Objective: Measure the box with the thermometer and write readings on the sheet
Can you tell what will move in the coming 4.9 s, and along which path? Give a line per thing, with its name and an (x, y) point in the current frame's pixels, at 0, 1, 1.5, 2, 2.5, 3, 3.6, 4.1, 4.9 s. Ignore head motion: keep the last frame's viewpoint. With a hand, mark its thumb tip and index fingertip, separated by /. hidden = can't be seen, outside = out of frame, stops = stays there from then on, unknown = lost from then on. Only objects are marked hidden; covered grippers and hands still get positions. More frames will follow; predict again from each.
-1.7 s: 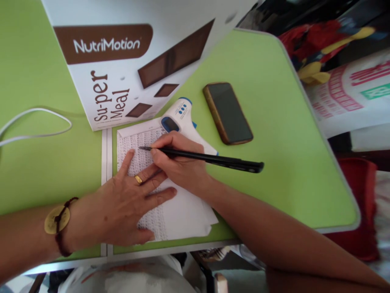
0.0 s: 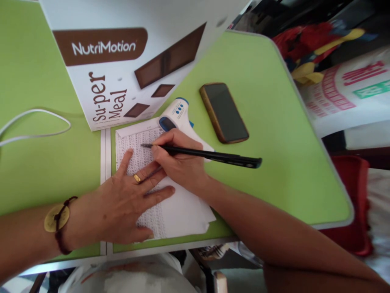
right hand: (156, 147)/(158, 151) (151, 151)/(151, 154) (151, 152)/(152, 155) (153, 150)/(153, 154) (153, 150)/(154, 154) (155, 150)/(155, 155) (156, 148)/(157, 152) (156, 151)/(155, 154) (152, 153)/(152, 157)

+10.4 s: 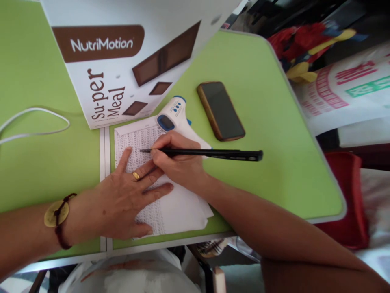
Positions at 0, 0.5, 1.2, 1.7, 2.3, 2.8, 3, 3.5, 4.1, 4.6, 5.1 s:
black pen: (201, 152) (206, 151) (175, 172) (199, 223) stops
white NutriMotion box: (127, 63) (127, 63) (127, 63) (119, 70) (140, 95) (144, 97) (145, 96) (145, 97) (145, 96) (145, 97) (127, 72)
white and blue infrared thermometer: (179, 122) (179, 122) (179, 122) (171, 121) hidden (217, 142) (214, 143) (208, 141) (208, 142) (203, 141) (212, 121)
left hand: (153, 229)/(171, 186) (152, 228)/(171, 186) (165, 215)/(171, 200) (119, 106)/(68, 38) (134, 113)/(110, 89) (139, 116)/(113, 93) (141, 117)/(117, 96) (139, 116)/(113, 94) (140, 117)/(112, 94) (138, 117)/(110, 95) (117, 102)/(89, 75)
right hand: (156, 151)/(156, 155) (157, 150)/(159, 154) (161, 153)/(146, 147) (169, 134)/(176, 127) unknown

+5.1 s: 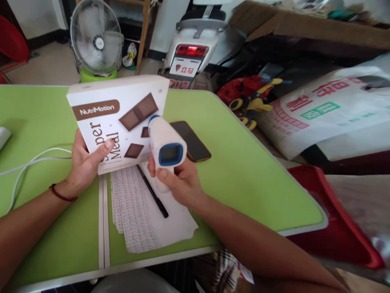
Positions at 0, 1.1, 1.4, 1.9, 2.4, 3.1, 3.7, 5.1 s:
black pen: (152, 192) (153, 183) (164, 163) (176, 171) (177, 173) stops
left hand: (113, 142)/(98, 128) (138, 177)/(141, 159) (156, 238)/(164, 210) (155, 249)/(166, 209) (157, 251)/(167, 209) (158, 248)/(166, 207) stops
right hand: (154, 171)/(151, 162) (146, 176)/(139, 170) (154, 157)/(152, 145) (146, 170)/(143, 167) (146, 172)/(147, 174) (144, 173)/(145, 176) stops

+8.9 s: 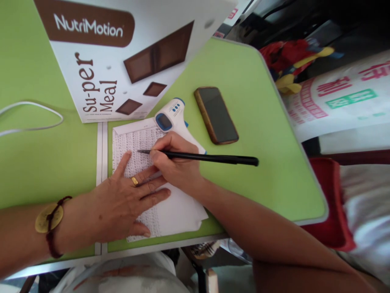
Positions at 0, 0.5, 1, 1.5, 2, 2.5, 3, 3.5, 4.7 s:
right hand: (155, 152)/(158, 156) (153, 153)/(157, 157) (155, 152)/(158, 158) (153, 154)/(157, 158) (149, 156)/(151, 160) (151, 156)/(153, 161) (152, 156)/(154, 161) (153, 155)/(155, 159) (155, 154)/(160, 160)

